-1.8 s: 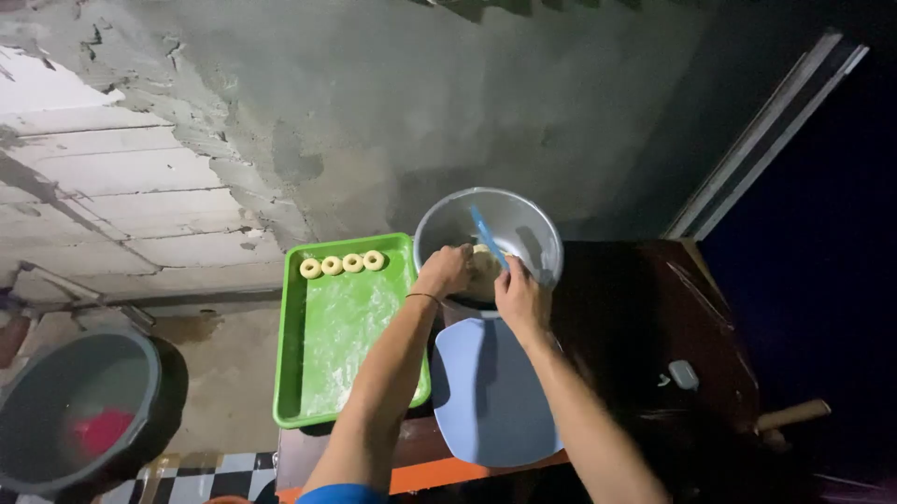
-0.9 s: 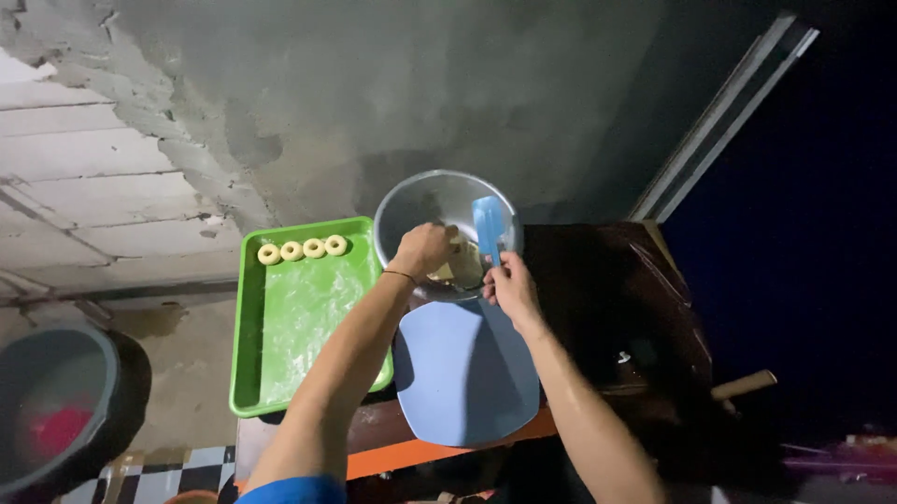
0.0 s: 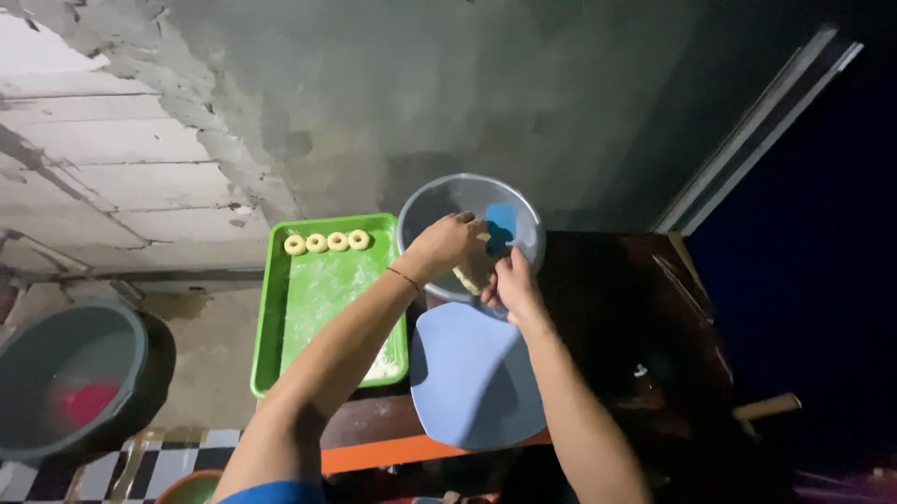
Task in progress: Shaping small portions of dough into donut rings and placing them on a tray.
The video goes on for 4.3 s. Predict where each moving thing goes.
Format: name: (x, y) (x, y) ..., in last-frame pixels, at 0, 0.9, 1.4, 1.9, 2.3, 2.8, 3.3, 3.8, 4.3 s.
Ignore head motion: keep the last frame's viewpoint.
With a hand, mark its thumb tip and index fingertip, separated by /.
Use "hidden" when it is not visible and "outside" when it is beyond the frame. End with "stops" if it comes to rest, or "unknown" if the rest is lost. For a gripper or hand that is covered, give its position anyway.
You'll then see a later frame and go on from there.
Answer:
blue spatula: (500, 234) (488, 243) (501, 257) (512, 260) (500, 254) (483, 252) (463, 250) stops
large lump of dough: (472, 263) (461, 261) (462, 256) (468, 259) (445, 265) stops
small dough portion: hidden hidden (478, 208) (472, 197) (456, 164) (442, 265) hidden hidden hidden
left hand: (481, 237)/(477, 238) (485, 219)/(482, 209) (485, 215)/(477, 199) (485, 206)/(472, 197) (470, 146)/(464, 144) (422, 251)/(429, 241) (409, 288)/(436, 261) (384, 294)/(414, 262) (401, 310)/(423, 309)
right hand: (502, 262)/(495, 261) (485, 258)/(483, 267) (502, 275)/(504, 277) (507, 275)/(512, 260) (505, 278)/(512, 254) (457, 249)/(454, 226) (367, 318)/(348, 259) (393, 346)/(392, 276) (457, 309)/(449, 292)

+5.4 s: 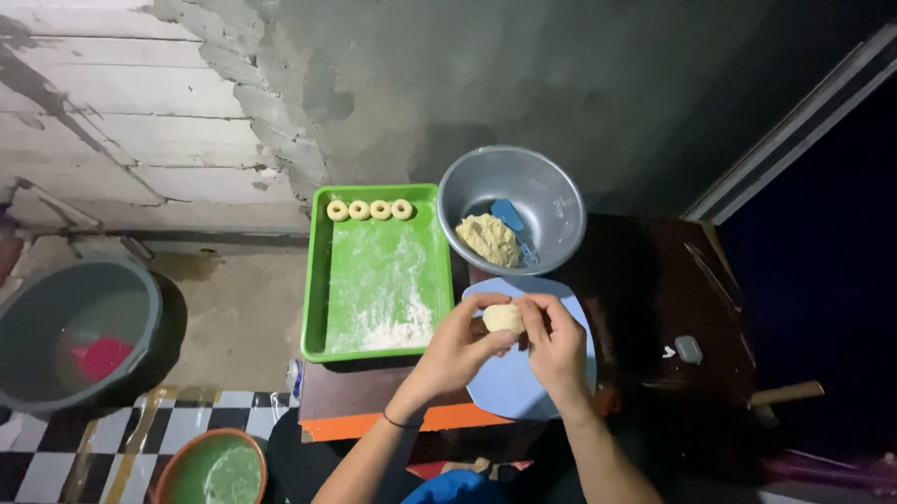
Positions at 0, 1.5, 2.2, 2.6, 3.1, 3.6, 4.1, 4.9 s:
small dough portion: (503, 319) (521, 336) (520, 341) (520, 341) (520, 341) (523, 339) stops
left hand: (513, 340)/(506, 303) (449, 372)/(458, 372) (473, 373)/(457, 364) (473, 371)/(460, 364) (478, 365)/(467, 365) (478, 368)/(467, 367) (477, 365)/(467, 366) (482, 371)/(472, 373)
right hand: (528, 303)/(518, 308) (513, 338)/(513, 318) (528, 284)/(539, 322) (530, 279)/(542, 313) (546, 269)/(549, 306) (519, 313)/(523, 322) (523, 291)/(530, 303) (525, 295)/(530, 314)

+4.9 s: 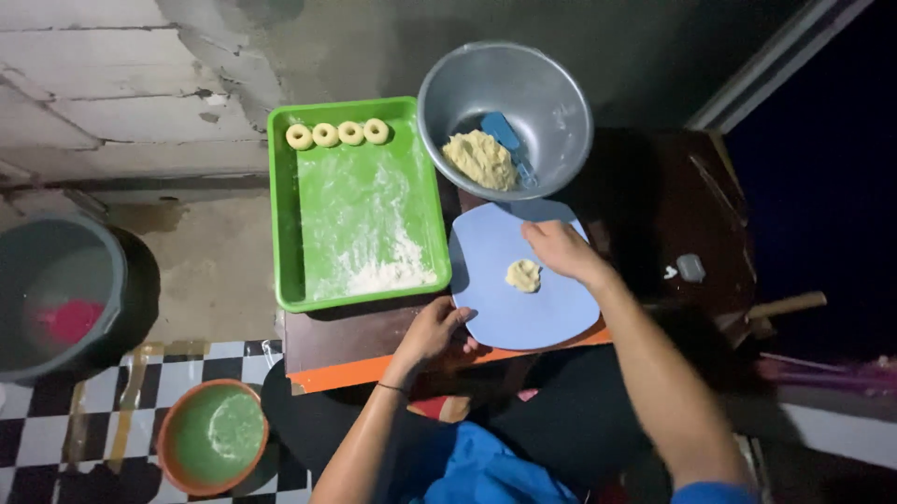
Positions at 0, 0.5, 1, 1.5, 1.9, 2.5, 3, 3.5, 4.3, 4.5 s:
small dough portion: (524, 276) (515, 278) (522, 281) (522, 281) (520, 284) (519, 285) (522, 274) (515, 288) (511, 294) (516, 285)
right hand: (523, 230)/(528, 250) (505, 259)/(516, 285) (533, 257)/(526, 254) (540, 257)/(535, 252) (532, 270)/(520, 265) (523, 224)/(514, 240) (485, 280)/(490, 290) (517, 235)/(514, 265) (483, 263)/(481, 268) (507, 234)/(501, 234)

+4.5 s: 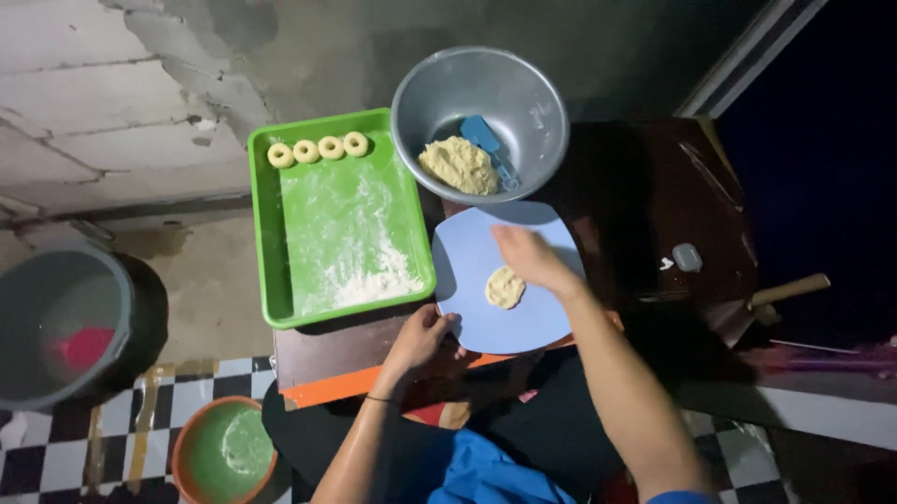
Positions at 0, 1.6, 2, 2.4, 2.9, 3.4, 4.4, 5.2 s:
right hand: (495, 236)/(491, 236) (512, 234)/(508, 235) (523, 210)/(523, 245) (497, 243)/(501, 252) (512, 202)/(515, 245) (500, 246)/(501, 264) (504, 239)/(499, 241) (512, 222)/(511, 250)

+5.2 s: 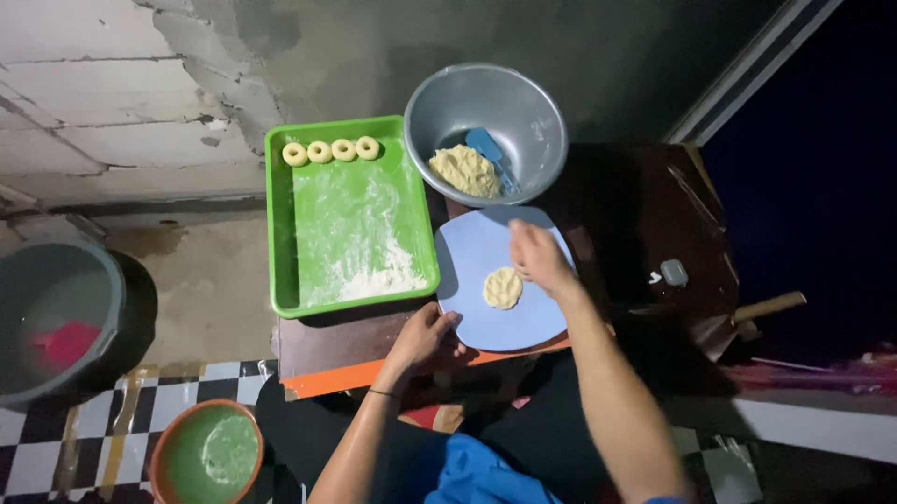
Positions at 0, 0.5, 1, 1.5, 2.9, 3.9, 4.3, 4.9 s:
small dough portion: (502, 288) (503, 285) (501, 288) (500, 298) (499, 297) (502, 299) (493, 305) (506, 296)
right hand: (513, 232)/(512, 258) (480, 301)/(476, 305) (523, 251)/(517, 248) (488, 262)/(487, 262) (503, 287)/(506, 278) (484, 307)/(505, 272) (488, 321)/(497, 291) (505, 308)/(505, 285)

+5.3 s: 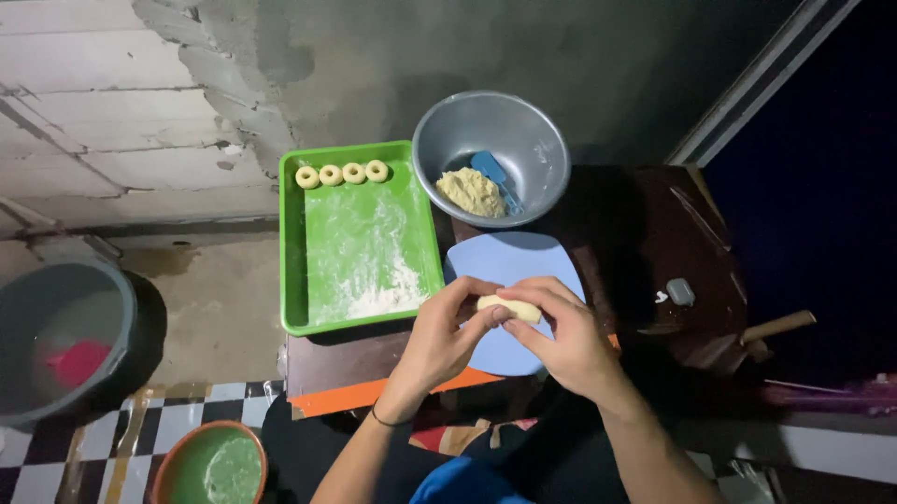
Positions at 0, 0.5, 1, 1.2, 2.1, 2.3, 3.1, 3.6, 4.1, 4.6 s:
small dough portion: (509, 309) (516, 337) (525, 350) (525, 331) (513, 320) (519, 329) (509, 320) (508, 315) (509, 326) (497, 334)
left hand: (504, 314)/(500, 294) (505, 342)/(490, 344) (514, 367)/(501, 368) (500, 353)/(505, 355) (494, 331)/(520, 326) (487, 316)/(494, 310) (503, 309)/(516, 291) (504, 317)/(508, 301) (502, 335)/(504, 308) (493, 338)/(487, 328)
right hand: (505, 330)/(501, 300) (537, 347)/(529, 322) (550, 350)/(541, 331) (556, 329)/(550, 316) (504, 334)/(501, 299) (518, 311)/(524, 290) (523, 318)/(518, 293) (507, 336)/(515, 300) (507, 351)/(506, 311) (497, 349)/(495, 323)

